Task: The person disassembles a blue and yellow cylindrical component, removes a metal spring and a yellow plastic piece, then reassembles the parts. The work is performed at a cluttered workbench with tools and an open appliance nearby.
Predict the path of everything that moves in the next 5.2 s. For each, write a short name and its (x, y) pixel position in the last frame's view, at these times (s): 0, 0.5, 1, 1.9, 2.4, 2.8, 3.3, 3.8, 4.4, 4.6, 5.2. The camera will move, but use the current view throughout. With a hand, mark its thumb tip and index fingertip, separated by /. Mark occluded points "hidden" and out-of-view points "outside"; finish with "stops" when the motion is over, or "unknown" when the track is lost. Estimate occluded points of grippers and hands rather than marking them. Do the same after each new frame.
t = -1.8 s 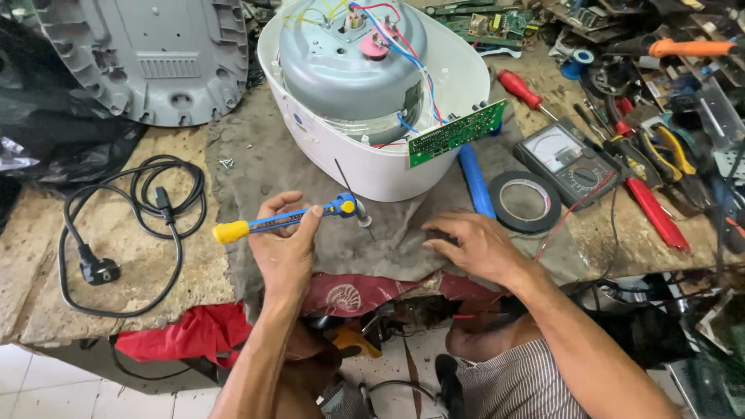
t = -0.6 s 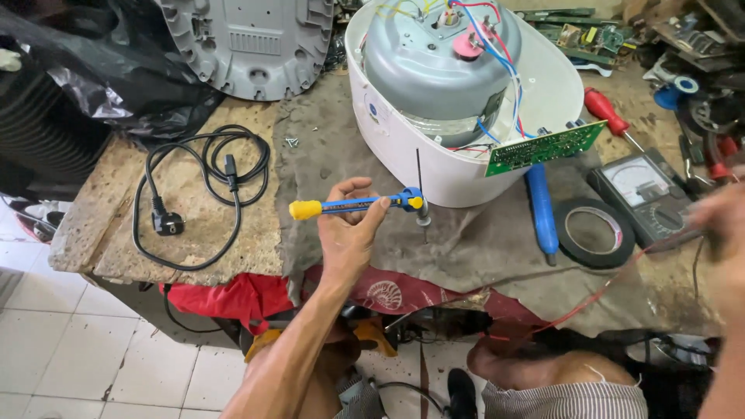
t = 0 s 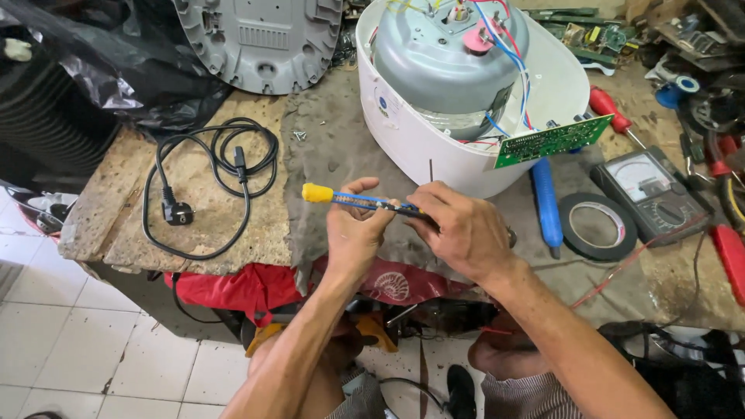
blue and yellow desoldering pump plunger assembly: (372, 203) (381, 215) (383, 212) (380, 212) (378, 209) (379, 210) (381, 212) (389, 221) stops
screwdriver with black and yellow handle: (471, 226) (472, 233) (525, 250) (500, 259) (554, 247) (530, 262) stops
left hand: (396, 204)/(375, 185) (390, 211)/(375, 206) (391, 209)/(376, 205) (388, 208)/(375, 203) (388, 204)/(375, 203) (389, 206)/(376, 206) (391, 204)/(380, 206) (397, 219)/(394, 200) (399, 226)/(403, 218) stops
right hand: (404, 215)/(414, 210) (410, 229)/(410, 216) (451, 230)/(444, 237) (442, 240)/(446, 238) (485, 220)/(491, 217) (392, 219)/(397, 210) (404, 211)/(401, 212) (402, 214)/(397, 213) (401, 217)/(396, 216) (400, 219)/(398, 214) (398, 218)/(391, 219)

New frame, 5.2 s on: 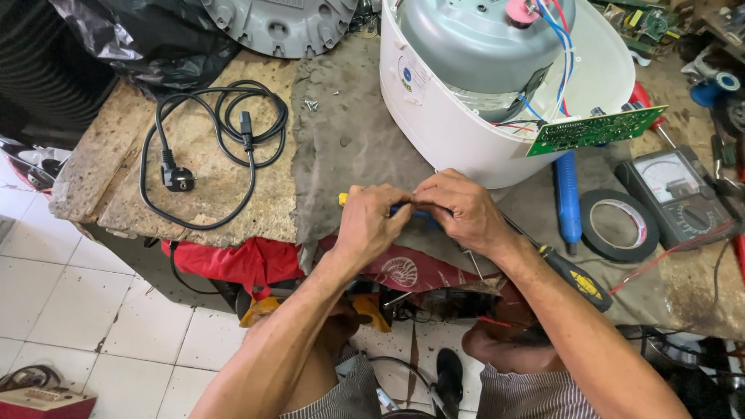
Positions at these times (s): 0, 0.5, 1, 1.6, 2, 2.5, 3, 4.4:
right hand: (415, 203)/(409, 202) (416, 205)/(412, 201) (419, 203)/(419, 203) (416, 200)/(412, 204) (419, 199)/(411, 203) (415, 174)/(406, 172) (424, 210)/(423, 209) (428, 214)/(419, 206)

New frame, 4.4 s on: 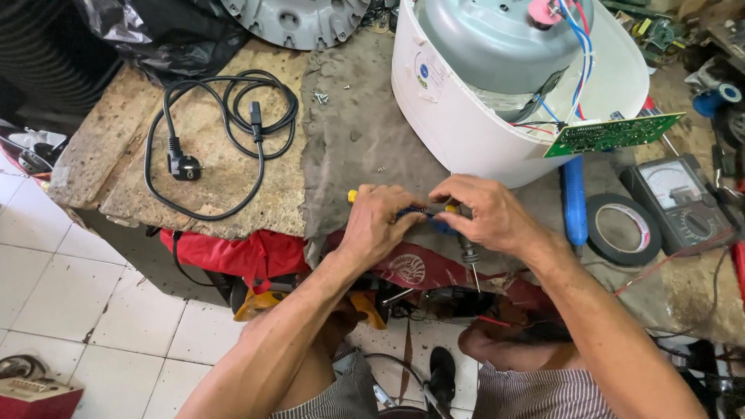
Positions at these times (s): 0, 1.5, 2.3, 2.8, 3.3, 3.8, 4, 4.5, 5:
blue and yellow desoldering pump plunger assembly: (407, 211) (435, 233) (424, 225) (423, 214) (420, 216) (421, 215) (420, 216) (414, 205) (420, 218)
small yellow plastic button: (452, 209) hidden hidden hidden hidden (474, 234) (471, 232) (465, 226) (476, 243)
left hand: (425, 218)/(425, 210) (446, 239)/(445, 223) (440, 232)/(432, 224) (441, 218)/(432, 212) (435, 223)/(428, 213) (437, 223)/(432, 212) (436, 225)/(431, 214) (429, 211)/(419, 198) (432, 220)/(428, 206)
right hand: (439, 212)/(430, 203) (472, 230)/(474, 235) (468, 235)/(469, 242) (454, 223)/(451, 229) (449, 230)/(444, 235) (450, 230)/(448, 230) (449, 227)/(445, 233) (470, 229)/(487, 199) (467, 250)/(463, 213)

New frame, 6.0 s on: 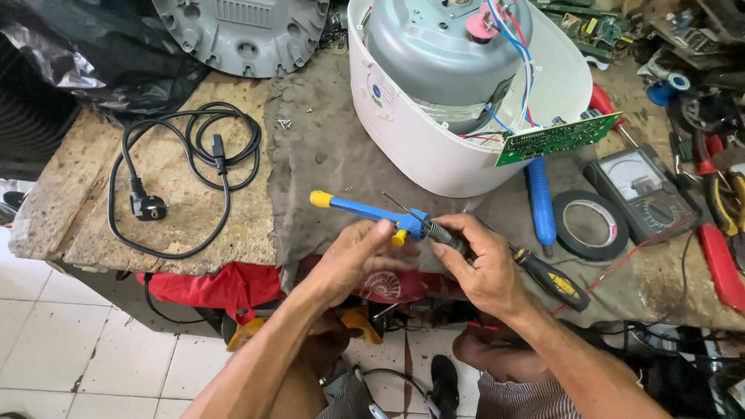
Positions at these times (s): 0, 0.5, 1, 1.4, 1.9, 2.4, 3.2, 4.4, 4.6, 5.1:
blue and yellow desoldering pump plunger assembly: (382, 215) (405, 247) (407, 251) (408, 243) (413, 237) (410, 245) (415, 201) (421, 205) (425, 202) (441, 203)
small yellow plastic button: (399, 237) (418, 270) (421, 272) (417, 257) (423, 249) (440, 240) (464, 228) (456, 263) (459, 260) (461, 249)
left hand: (390, 223)/(406, 230) (425, 292)/(426, 229) (432, 289)/(434, 234) (438, 276)/(437, 225) (449, 267)/(449, 221) (432, 206)/(426, 244) (398, 220)/(403, 218) (442, 240)/(444, 233) (438, 238)/(440, 232) (433, 262)/(436, 232)
right hand: (434, 245)/(431, 224) (448, 263)/(445, 242) (442, 265)/(447, 250) (449, 245)/(442, 233) (454, 231)/(445, 223) (445, 239)/(436, 229) (462, 235)/(466, 202) (450, 287)/(469, 226) (452, 282)/(471, 236) (438, 265)/(449, 236)

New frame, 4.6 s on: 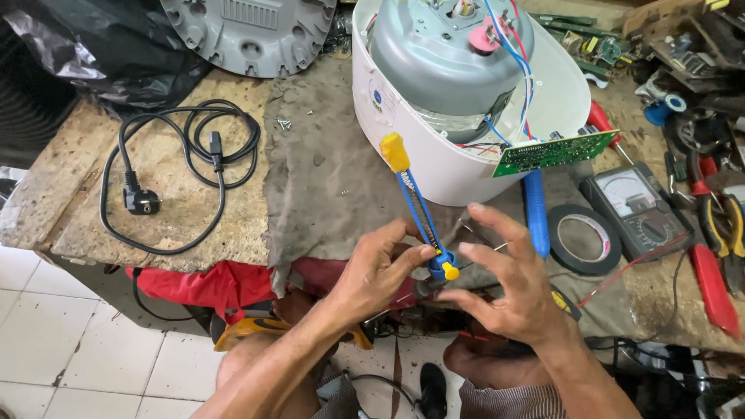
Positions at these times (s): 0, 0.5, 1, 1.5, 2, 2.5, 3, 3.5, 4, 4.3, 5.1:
blue and yellow desoldering pump plunger assembly: (419, 212) (435, 213) (413, 220) (395, 221) (381, 214) (379, 215) (386, 203) (382, 201) (380, 198) (379, 197) (370, 192)
small yellow plastic button: (451, 271) (454, 260) (430, 258) (408, 253) (399, 247) (399, 249) (399, 246) (397, 243) (396, 241) (391, 240) (395, 223)
left hand: (431, 248)/(433, 242) (425, 272)/(429, 242) (413, 277)/(411, 246) (386, 269)/(385, 241) (379, 261)/(377, 239) (378, 259)/(377, 239) (388, 259)/(378, 232) (383, 256)/(375, 231) (381, 253)/(373, 226) (377, 251)/(369, 225) (352, 197)/(350, 188)
right hand: (443, 293)/(463, 247) (430, 275)/(442, 247) (411, 274)/(411, 249) (398, 266)/(401, 244) (387, 262)/(384, 238) (386, 260)/(381, 241) (394, 252)/(390, 244) (392, 249)/(390, 239) (384, 250)/(380, 227) (376, 248)/(378, 225) (387, 234)/(382, 217)

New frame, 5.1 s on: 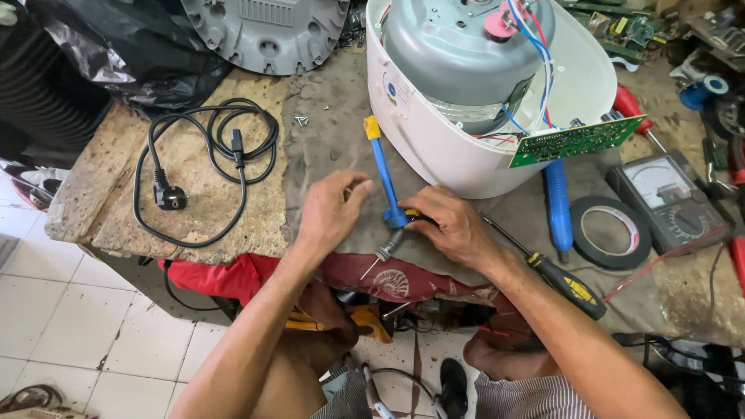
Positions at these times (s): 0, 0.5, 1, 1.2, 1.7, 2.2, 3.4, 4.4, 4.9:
blue and yellow desoldering pump plunger assembly: (387, 182) (401, 175) (413, 211) (441, 225) (431, 229) (427, 209) (435, 208) (395, 172) (389, 169)
small yellow plastic button: (412, 213) (422, 209) (433, 204) (439, 202) (432, 205) (430, 199) hidden (411, 215) (407, 215)
left hand: (369, 187)/(367, 179) (400, 188)/(415, 209) (395, 196)/(423, 189) (403, 200)/(424, 184) (398, 205)/(414, 180) (393, 196)/(412, 175) (397, 196)/(415, 192) (388, 190)/(406, 211) (386, 189)/(402, 213)
right hand: (404, 223)/(399, 207) (418, 217)/(409, 207) (426, 203)/(425, 193) (433, 199)/(423, 192) (426, 204)/(416, 191) (422, 196)/(412, 187) (420, 214)/(418, 207) (408, 221)/(405, 208) (409, 220)/(410, 209)

